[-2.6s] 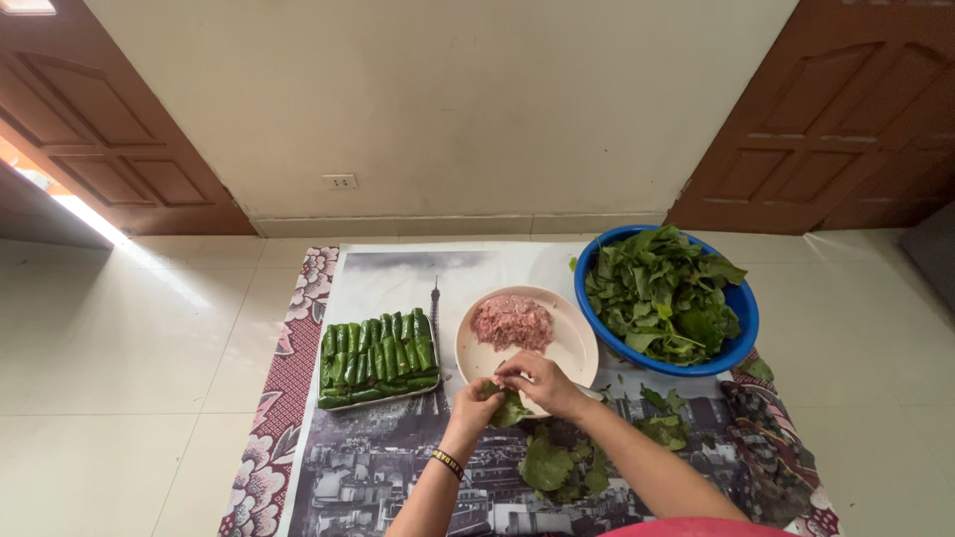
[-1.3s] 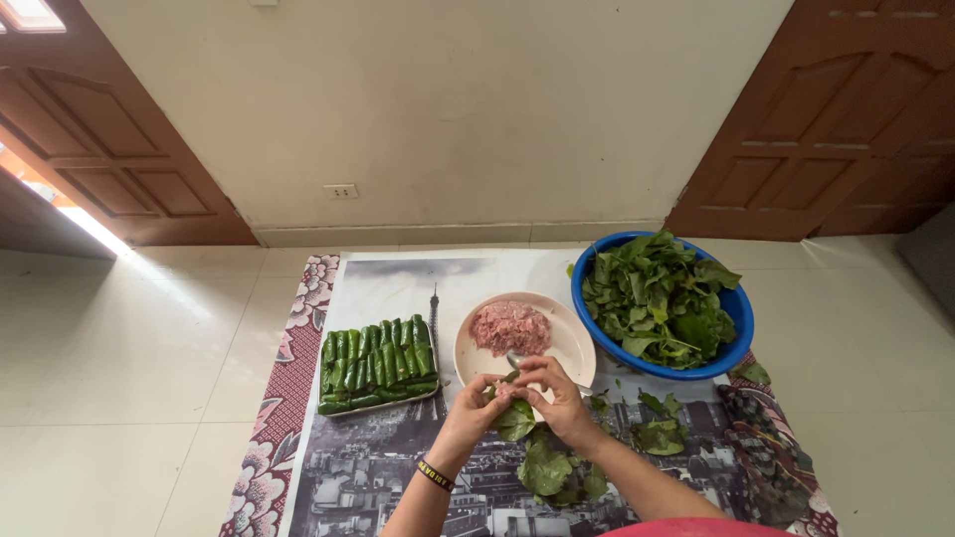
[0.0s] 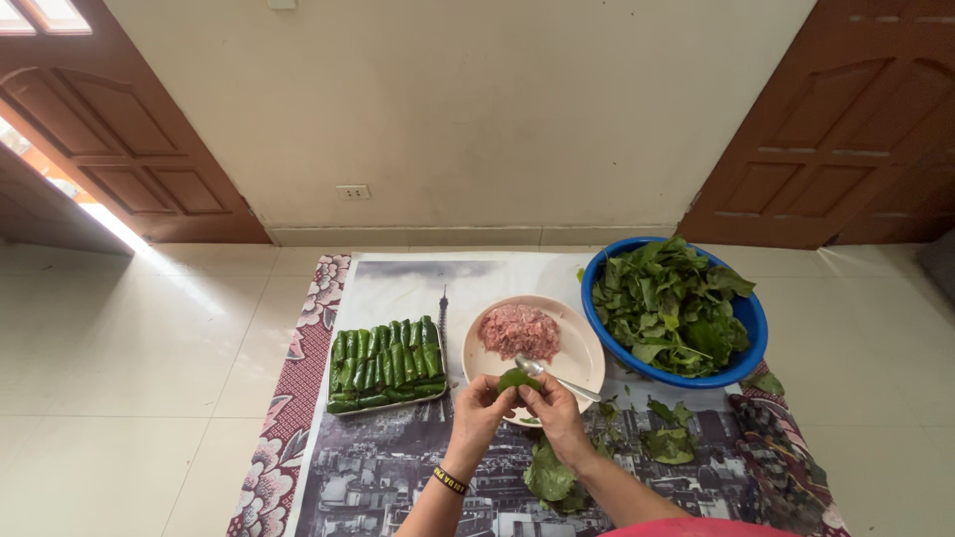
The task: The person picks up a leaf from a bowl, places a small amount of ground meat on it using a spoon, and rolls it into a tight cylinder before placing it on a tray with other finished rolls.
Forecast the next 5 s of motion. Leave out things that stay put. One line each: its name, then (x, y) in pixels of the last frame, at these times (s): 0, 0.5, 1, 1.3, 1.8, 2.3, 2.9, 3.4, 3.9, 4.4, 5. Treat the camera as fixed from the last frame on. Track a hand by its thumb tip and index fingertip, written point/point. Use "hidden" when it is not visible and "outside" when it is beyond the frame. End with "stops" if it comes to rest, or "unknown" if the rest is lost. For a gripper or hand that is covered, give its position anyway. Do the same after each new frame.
green leaf wrapped around meat: (518, 382) (500, 387) (484, 383) (475, 379) (441, 389) (329, 367) (336, 365) (338, 369) stops
left hand: (513, 388)/(511, 387) (504, 393)/(500, 391) (490, 386)/(491, 384) (465, 379)/(476, 385) (443, 390)/(447, 389) (333, 362)/(326, 362) (337, 362)/(337, 356) (337, 384)/(340, 370) (339, 382)/(337, 369) (357, 367)/(334, 346) (394, 353)/(378, 334)
right hand: (525, 389)/(520, 389) (513, 388)/(510, 390) (500, 397)/(503, 390) (481, 408)/(478, 390) (469, 428)/(455, 412) (476, 428)/(471, 408) (483, 430)/(477, 409) (491, 430)/(484, 413) (495, 433)/(488, 416) (534, 412)/(528, 398) (712, 337)/(722, 334)

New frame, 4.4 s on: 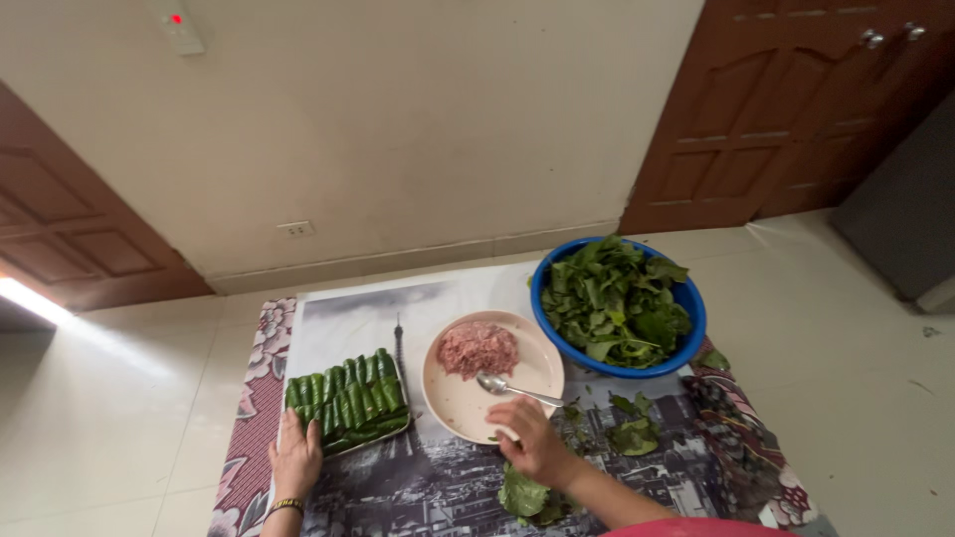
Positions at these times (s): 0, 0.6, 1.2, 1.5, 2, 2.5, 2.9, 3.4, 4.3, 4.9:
large green wrapping leaf: (657, 327) (650, 318) (638, 313) (555, 362) (527, 402) (522, 410) (511, 412) (522, 404) (511, 423) (502, 413)
torn green leaf piece: hidden hidden hidden hidden hidden hidden (567, 382) (571, 408) (598, 409) (598, 409)
left hand: (316, 418)/(289, 400) (352, 396)/(333, 379) (486, 390)/(491, 377) (538, 381)/(563, 379) (514, 403)/(519, 384) (518, 413)/(518, 403) (514, 401)/(513, 392) (507, 397)/(519, 384) (503, 399)/(511, 402) (498, 399)/(503, 397)
right hand: (498, 434)/(489, 421) (660, 329)/(668, 324) (660, 323)/(660, 319) (553, 422)/(552, 410) (539, 394)/(543, 373) (532, 400)/(533, 396) (555, 397)/(557, 389) (559, 419)/(560, 400) (526, 410)/(518, 398) (511, 394)/(510, 396)

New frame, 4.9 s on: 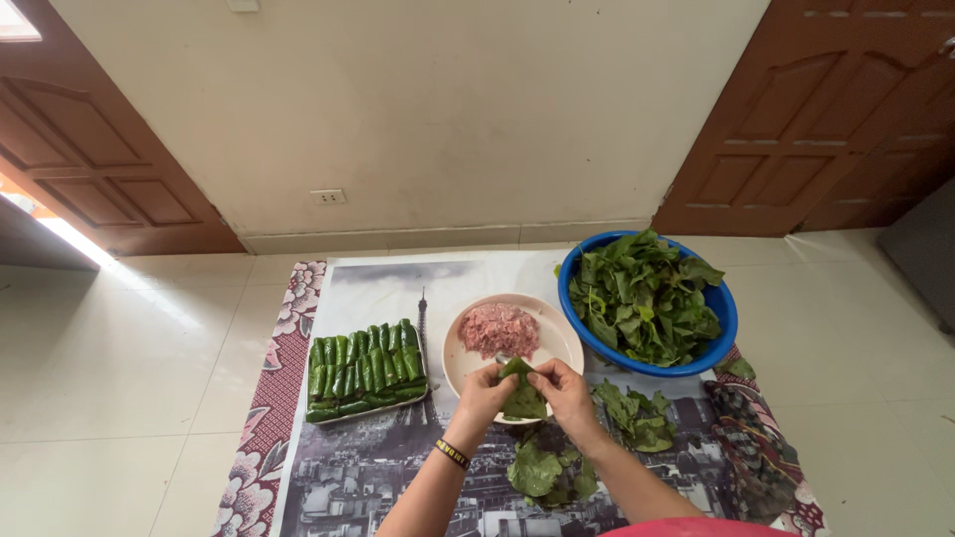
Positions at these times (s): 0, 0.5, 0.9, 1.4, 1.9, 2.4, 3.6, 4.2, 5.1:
large green wrapping leaf: (521, 391) (496, 393) (470, 398) (469, 394) (471, 393) (469, 396) (488, 412) (483, 406) (500, 420)
small portion of ground meat: hidden hidden hidden (480, 353) (476, 360) (472, 363) (486, 390) (485, 388) (497, 393)
left hand: (516, 378)/(521, 377) (491, 384)/(492, 386) (458, 387)/(456, 386) (458, 384)/(458, 383) (460, 384)/(461, 385) (458, 387)/(459, 389) (485, 390)/(494, 391) (483, 392)/(489, 382) (492, 407)/(502, 388)
right hand: (530, 374)/(529, 377) (518, 409)/(519, 389) (543, 379)/(546, 376) (518, 383)/(500, 360) (522, 385)/(507, 367) (489, 368)/(474, 357) (492, 393)/(482, 380) (510, 337)/(506, 329) (503, 403)/(496, 379)

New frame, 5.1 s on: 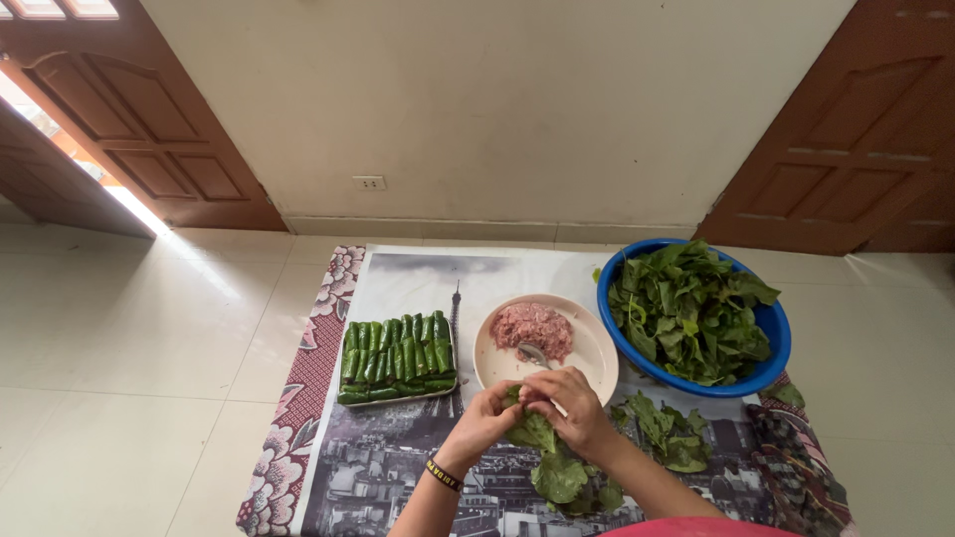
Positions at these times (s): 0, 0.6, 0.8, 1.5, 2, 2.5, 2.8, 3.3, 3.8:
large green wrapping leaf: (528, 422) (529, 421) (528, 422) (526, 416) (517, 412) (515, 367) (521, 368) (520, 372) (507, 378)
left hand: (520, 408)/(532, 389) (521, 405)/(528, 390) (525, 404)/(528, 391) (527, 403)/(527, 385) (516, 392)/(521, 379) (514, 373)/(512, 367) (517, 373)/(514, 373) (517, 376)/(514, 368) (518, 382)/(515, 374)
right hand: (533, 405)/(528, 380) (545, 396)/(534, 381) (539, 397)/(532, 387) (538, 399)/(529, 376) (534, 412)/(523, 384) (530, 375)/(522, 372) (535, 376)/(526, 370) (533, 376)/(527, 374) (529, 372)/(523, 373)

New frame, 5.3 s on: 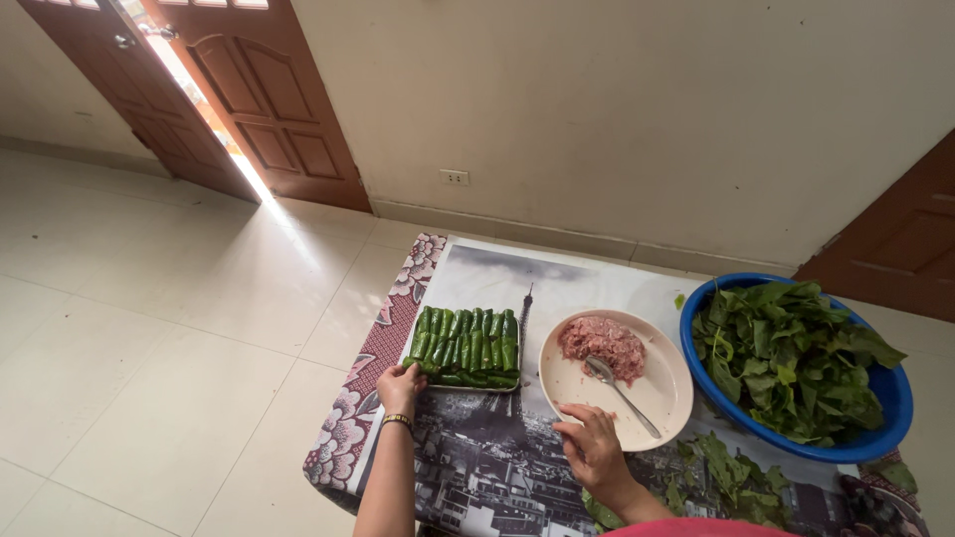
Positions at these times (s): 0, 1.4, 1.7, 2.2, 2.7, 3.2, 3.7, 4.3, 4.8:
small green leaf: hidden hidden (734, 368) (693, 400) (650, 440) (674, 439) (704, 436) (659, 403) (649, 402)
torn green leaf piece: (719, 458) (719, 458) (719, 458) hidden hidden hidden hidden (716, 455) (719, 433)
left hand: (416, 360)/(414, 362) (445, 371)/(417, 357) (471, 367)/(449, 350) (663, 421)/(654, 386) (652, 420)/(652, 419) (682, 425)/(676, 421) (705, 417)/(696, 402) (654, 398)/(654, 390) (642, 398)/(641, 389)
right hand: (567, 440)/(559, 426) (686, 388)/(688, 373) (723, 380)/(731, 379) (705, 420)/(702, 407) (691, 426)/(689, 411) (718, 411)/(718, 409) (703, 436)/(700, 430) (721, 471)/(752, 491) (755, 441)/(753, 432)

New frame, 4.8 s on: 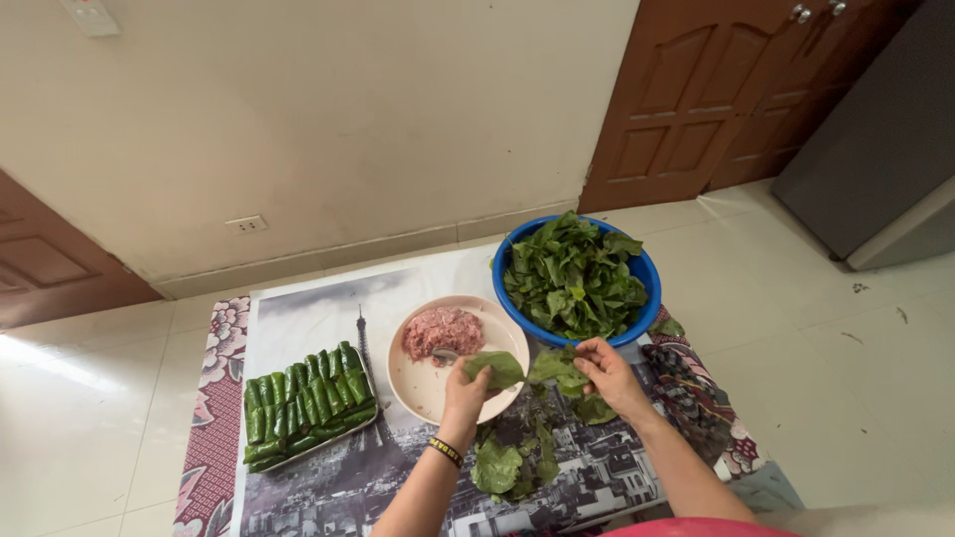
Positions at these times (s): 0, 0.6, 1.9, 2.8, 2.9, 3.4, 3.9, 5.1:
small green leaf: (495, 368) (499, 367) (484, 368) (493, 381) (492, 379) (494, 376) (498, 394) (472, 388)
torn green leaf piece: (557, 367) (513, 363) (489, 361) (497, 374) (496, 373) (498, 371) (499, 386) (473, 379)
left hand: (489, 368)/(486, 360) (494, 368)/(509, 361) (471, 368)/(479, 358) (486, 380)/(491, 369) (486, 381)/(491, 369) (493, 382)/(491, 372) (494, 387)/(494, 387) (462, 380)/(464, 376)
right hand: (579, 360)/(577, 354) (529, 366)/(533, 353) (551, 374)/(547, 367) (504, 389)/(506, 374) (500, 391)/(508, 365) (507, 383)/(508, 373) (516, 377)/(514, 371) (525, 380)/(518, 375)

